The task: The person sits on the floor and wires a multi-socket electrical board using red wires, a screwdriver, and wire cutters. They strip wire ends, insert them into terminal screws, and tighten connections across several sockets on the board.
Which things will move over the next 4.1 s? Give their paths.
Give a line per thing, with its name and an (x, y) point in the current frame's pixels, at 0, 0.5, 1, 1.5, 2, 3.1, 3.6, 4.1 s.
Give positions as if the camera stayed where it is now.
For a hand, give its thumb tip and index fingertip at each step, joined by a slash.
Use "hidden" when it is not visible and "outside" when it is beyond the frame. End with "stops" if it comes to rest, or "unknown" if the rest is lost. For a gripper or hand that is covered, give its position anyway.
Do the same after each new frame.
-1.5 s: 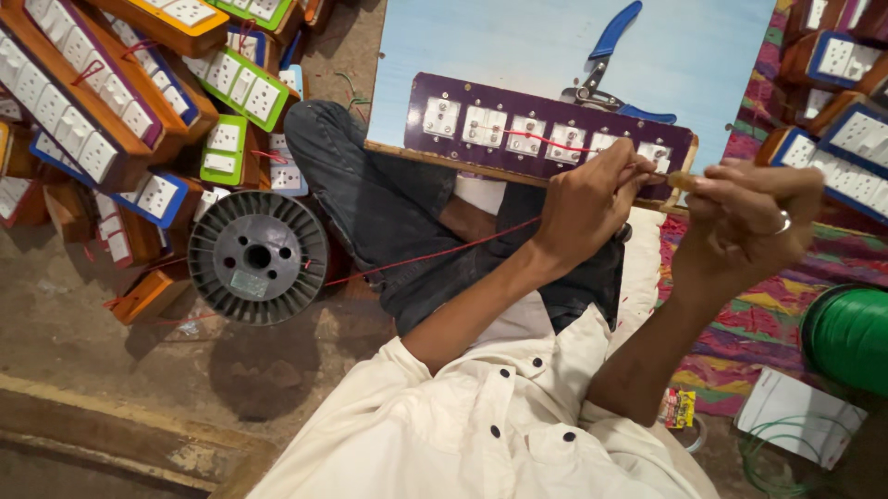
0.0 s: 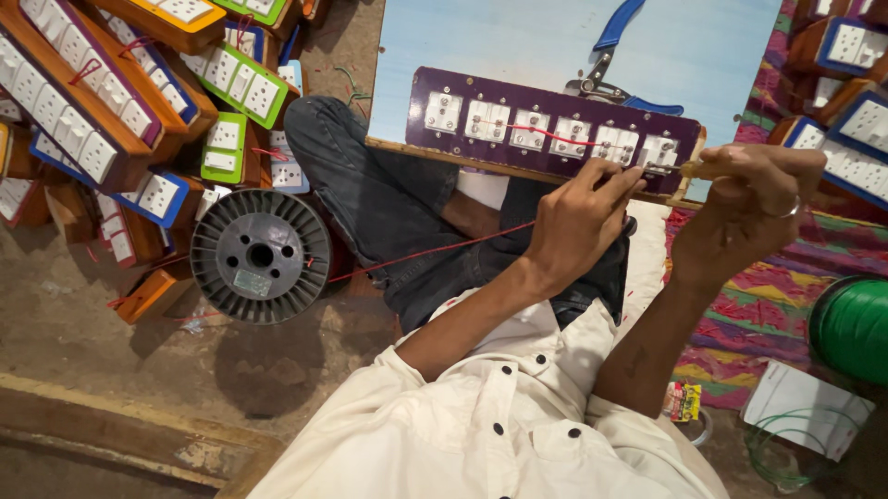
yellow-handled screwdriver: (691, 169) (706, 162) (692, 157) (676, 151) (672, 165) (521, 109) stops
blue-handled wire cutters: (615, 72) (615, 72) (615, 72) (615, 72) (615, 72) (598, 77) (715, 61) (621, 237)
long red wire: (437, 249) (441, 251) (428, 233) (426, 231) (425, 231) (428, 238) (420, 241) (418, 237)
left hand: (636, 193)/(640, 170) (632, 181)/(648, 162) (625, 172)/(656, 147) (614, 172)/(652, 140) (616, 183)/(650, 140) (649, 172)/(645, 142) (644, 171)/(635, 155) (612, 173)/(609, 160)
right hand: (745, 163)/(729, 154) (753, 159)/(739, 147) (716, 147)/(737, 141) (713, 155)/(722, 134) (686, 160)/(718, 138) (584, 76)/(567, 53) (682, 70)/(715, 14) (636, 220)/(604, 216)

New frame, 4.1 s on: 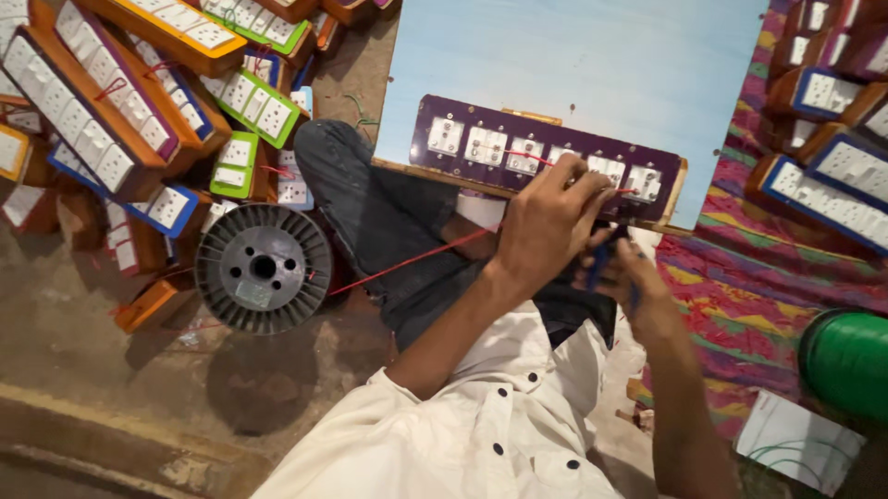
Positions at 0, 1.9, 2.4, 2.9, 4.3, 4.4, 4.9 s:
blue-handled wire cutters: (615, 259) hidden hidden hidden (675, 292) (689, 282) (705, 232)
long red wire: (419, 258) (309, 321) outside (346, 365) (555, 346) (564, 344) (533, 341)
right hand: (628, 243)/(597, 239) (809, 297)/(817, 301) (801, 333)/(811, 338) (806, 328)/(823, 333) (646, 308)/(651, 268) (685, 295)/(686, 268) (690, 233)/(714, 219)

